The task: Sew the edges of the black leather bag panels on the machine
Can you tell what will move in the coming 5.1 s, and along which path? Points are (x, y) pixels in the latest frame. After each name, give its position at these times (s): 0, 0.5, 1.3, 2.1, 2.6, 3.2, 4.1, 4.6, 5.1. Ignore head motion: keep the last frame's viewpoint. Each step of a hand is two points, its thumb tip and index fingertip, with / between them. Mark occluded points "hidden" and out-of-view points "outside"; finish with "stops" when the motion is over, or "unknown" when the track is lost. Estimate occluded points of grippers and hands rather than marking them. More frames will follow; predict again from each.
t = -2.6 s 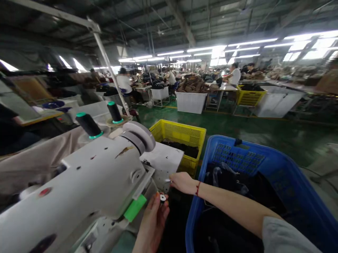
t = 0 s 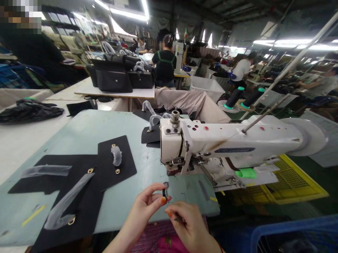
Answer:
metal bobbin with black thread: (165, 193) (173, 207) (173, 211) (164, 199) (159, 192) (163, 201) (168, 212) (161, 216) (154, 220)
small thread snips: (179, 219) (187, 195) hidden hidden hidden (197, 196) (182, 192) (175, 196) (181, 190)
left hand: (164, 197)/(164, 189) (171, 212)/(176, 203) (168, 210)/(173, 206) (156, 197)/(155, 195) (160, 193)/(161, 184) (163, 205)/(163, 195) (169, 212)/(169, 205) unknown
right hand: (170, 216)/(166, 219) (177, 194)/(181, 206) (174, 215)/(170, 204) (168, 186)/(166, 184) (167, 195)/(163, 192) (179, 190)/(179, 195) (175, 188)/(171, 191) (172, 193)/(166, 194) (167, 188)/(170, 194)

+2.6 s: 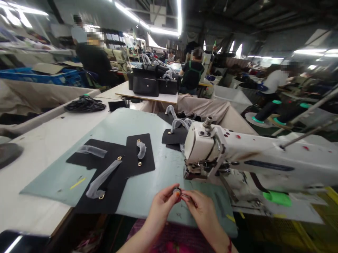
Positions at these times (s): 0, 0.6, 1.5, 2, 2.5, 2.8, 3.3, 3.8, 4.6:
metal bobbin with black thread: (177, 192) (185, 200) (190, 210) (185, 212) (179, 213) (175, 214) (180, 221) (182, 225) (179, 227)
small thread snips: hidden (221, 203) (204, 197) (195, 199) (206, 192) (210, 191) (203, 206) (200, 187) (206, 191)
left hand: (180, 193)/(179, 185) (186, 203)/(184, 195) (193, 210)/(190, 205) unknown
right hand: (186, 197)/(181, 194) (203, 193)/(202, 198) (197, 191)/(193, 193) (193, 195)/(187, 195) (193, 186)/(194, 194) (201, 188)/(195, 199) (201, 189)/(198, 201) (190, 188)/(192, 194) (196, 190)/(199, 209)

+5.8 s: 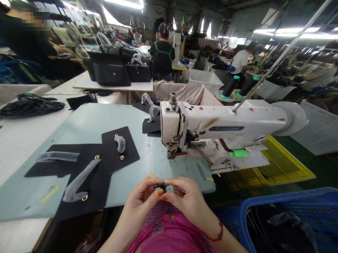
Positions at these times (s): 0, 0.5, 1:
metal bobbin with black thread: (160, 188) (179, 158) hidden
left hand: (160, 190)/(162, 184) (162, 180)/(162, 174) (159, 187)/(158, 183)
right hand: (164, 194)/(162, 189) (181, 162)/(179, 158) (180, 152)/(175, 153)

